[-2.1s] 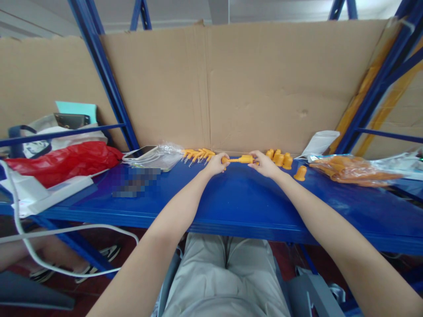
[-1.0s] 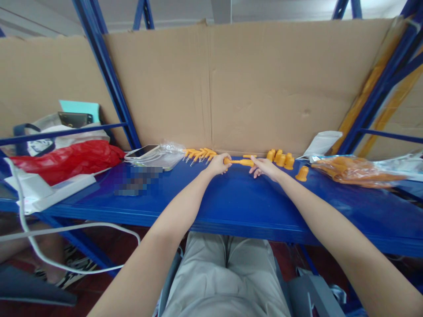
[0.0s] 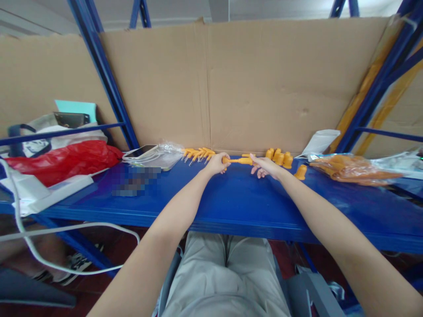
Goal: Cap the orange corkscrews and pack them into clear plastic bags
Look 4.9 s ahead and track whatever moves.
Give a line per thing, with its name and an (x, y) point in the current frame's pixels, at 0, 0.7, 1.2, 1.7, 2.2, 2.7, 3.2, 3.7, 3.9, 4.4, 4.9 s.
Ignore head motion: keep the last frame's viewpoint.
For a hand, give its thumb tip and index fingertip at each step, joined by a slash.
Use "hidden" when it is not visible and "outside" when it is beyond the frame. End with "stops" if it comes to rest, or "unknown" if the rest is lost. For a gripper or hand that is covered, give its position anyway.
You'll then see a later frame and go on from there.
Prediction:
orange T-handle corkscrew: (227, 160) (228, 160) (229, 161) (229, 159) (228, 160) (245, 155) (241, 157) stops
orange plastic cap: (246, 161) (247, 161) (248, 161) (247, 160) (246, 160) (257, 155) (249, 162) stops
orange T-handle corkscrew: (210, 153) (210, 153) (210, 153) (210, 153) (210, 153) (210, 153) (210, 153) (212, 155) (216, 155) (218, 157) (221, 158)
left hand: (229, 164)/(230, 160) (231, 164)/(231, 160) (232, 164)/(232, 160) (231, 163)/(231, 159) (231, 164)/(232, 159) (222, 164)/(223, 154) (215, 165)/(215, 163) (216, 167)/(221, 166) (217, 166)/(226, 162) (219, 166)/(223, 161) (213, 164)/(214, 158)
right hand: (248, 155)/(248, 164) (248, 156)/(249, 164) (248, 152)/(251, 165) (247, 156)/(253, 165) (248, 153)/(251, 164) (249, 155)/(256, 153) (251, 163)/(251, 160) (248, 168)/(243, 163) stops

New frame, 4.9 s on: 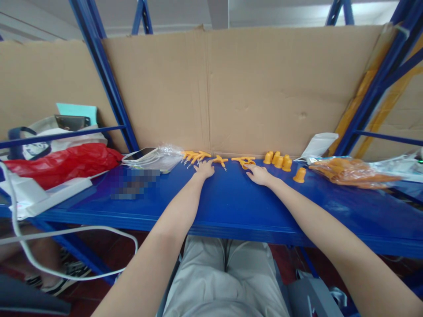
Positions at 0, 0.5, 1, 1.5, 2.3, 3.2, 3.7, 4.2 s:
orange T-handle corkscrew: (220, 160) (223, 162) (234, 167) (234, 167) (230, 170) (227, 170) (227, 169) (230, 167)
orange plastic cap: (299, 175) (299, 175) (299, 175) (299, 175) (299, 175) (300, 177) (263, 167) (251, 167)
left hand: (212, 166)/(213, 160) (219, 160)/(223, 160) (235, 169)/(236, 166) (220, 169)/(222, 167) (225, 170)/(231, 169) (224, 170)/(224, 171) (225, 170)/(226, 171) (227, 168)/(228, 169)
right hand: (247, 172)/(242, 165) (247, 172)/(241, 165) (247, 172)/(242, 165) (247, 172)/(242, 166) (234, 178)/(232, 176) (284, 167)/(291, 171) (261, 171)/(261, 171) (257, 170)/(253, 165)

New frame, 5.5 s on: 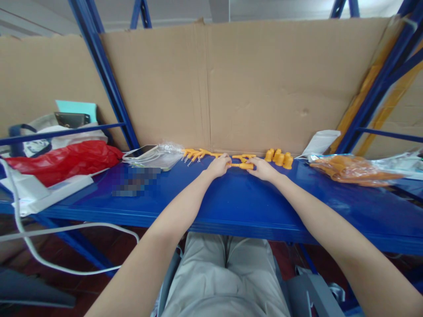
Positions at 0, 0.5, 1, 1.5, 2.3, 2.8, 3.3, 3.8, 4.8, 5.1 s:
right hand: (247, 169)/(243, 164) (246, 167)/(246, 158) (244, 162)/(246, 163) (246, 165)/(247, 161) (246, 163)/(246, 163) (246, 163)/(245, 162) (247, 158)/(245, 167) (246, 159)/(245, 163) (246, 159)/(247, 159) (248, 153)/(249, 165)

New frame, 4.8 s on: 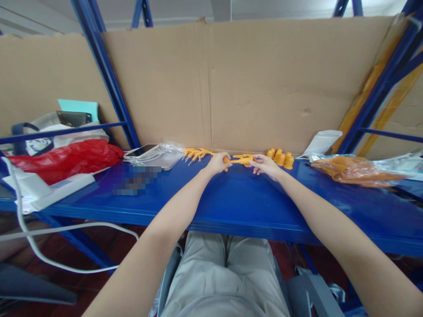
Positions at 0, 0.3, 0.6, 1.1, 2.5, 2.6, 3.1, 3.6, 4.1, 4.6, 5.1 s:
orange T-handle corkscrew: (228, 162) (229, 162) (230, 161) (230, 161) (228, 159) (228, 159) (234, 153) stops
orange T-handle corkscrew: hidden hidden hidden hidden hidden hidden (219, 154) (217, 155) (216, 162) (223, 166) (224, 166)
left hand: (230, 165)/(230, 161) (232, 165)/(232, 161) (233, 165)/(232, 161) (232, 165)/(233, 161) (228, 162)/(230, 159) (228, 162)/(230, 159) (221, 163)/(221, 151) (221, 165)/(221, 161) (230, 166)/(229, 171) (220, 168)/(223, 166) (220, 168)/(223, 166)
right hand: (247, 159)/(248, 159) (249, 153)/(250, 165) (250, 152)/(250, 165) (250, 153)/(251, 166) (247, 161)/(247, 159) (246, 162)/(247, 160) (248, 159)/(247, 151) (245, 165)/(238, 161) (246, 166)/(237, 161) (245, 168)/(237, 159) (265, 162)/(268, 146)

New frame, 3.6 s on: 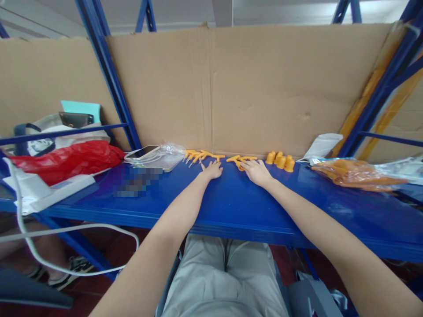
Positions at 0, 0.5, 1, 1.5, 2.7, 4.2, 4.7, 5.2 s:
orange plastic cap: hidden hidden hidden (246, 164) (246, 164) (240, 164) (238, 162) (243, 164)
orange plastic cap: (241, 166) (240, 166) (240, 166) (240, 166) (240, 166) (233, 162) (230, 161) (236, 162)
orange T-handle corkscrew: (217, 157) (216, 164) (224, 168) (224, 169) (225, 168) (218, 166) stops
orange plastic cap: (290, 166) (290, 166) (290, 166) (290, 166) (281, 164) (262, 165) stops
left hand: (221, 167)/(221, 163) (230, 168)/(229, 173) (220, 170)/(223, 168) (221, 170)/(224, 168) (222, 169)/(224, 168) (240, 172)/(239, 167) (239, 171)/(237, 166) (238, 169)/(241, 164)
right hand: (245, 167)/(238, 163) (246, 169)/(238, 163) (245, 170)/(237, 161) (266, 165)/(268, 149) (268, 166)/(273, 156) (260, 171)/(260, 155) stops

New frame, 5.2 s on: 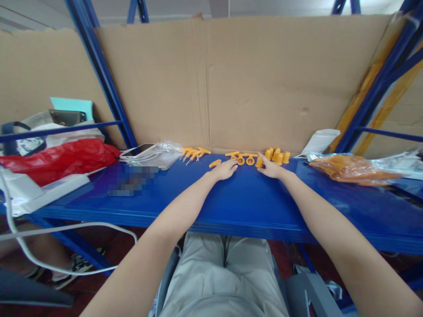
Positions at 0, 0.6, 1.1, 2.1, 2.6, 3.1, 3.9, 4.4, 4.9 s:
orange T-handle corkscrew: (215, 164) (221, 165) (224, 161) (228, 162) stops
orange plastic cap: (260, 162) (259, 162) (260, 162) (256, 161) (253, 161) (246, 162) (245, 157) (245, 160) (245, 161)
left hand: (236, 166)/(239, 162) (218, 163)/(224, 160) (220, 163)/(223, 161) (227, 166)/(228, 162) (228, 166)/(227, 163) (232, 164)/(232, 160) (227, 160)/(229, 155) (228, 163)/(229, 158) (228, 163)/(229, 158)

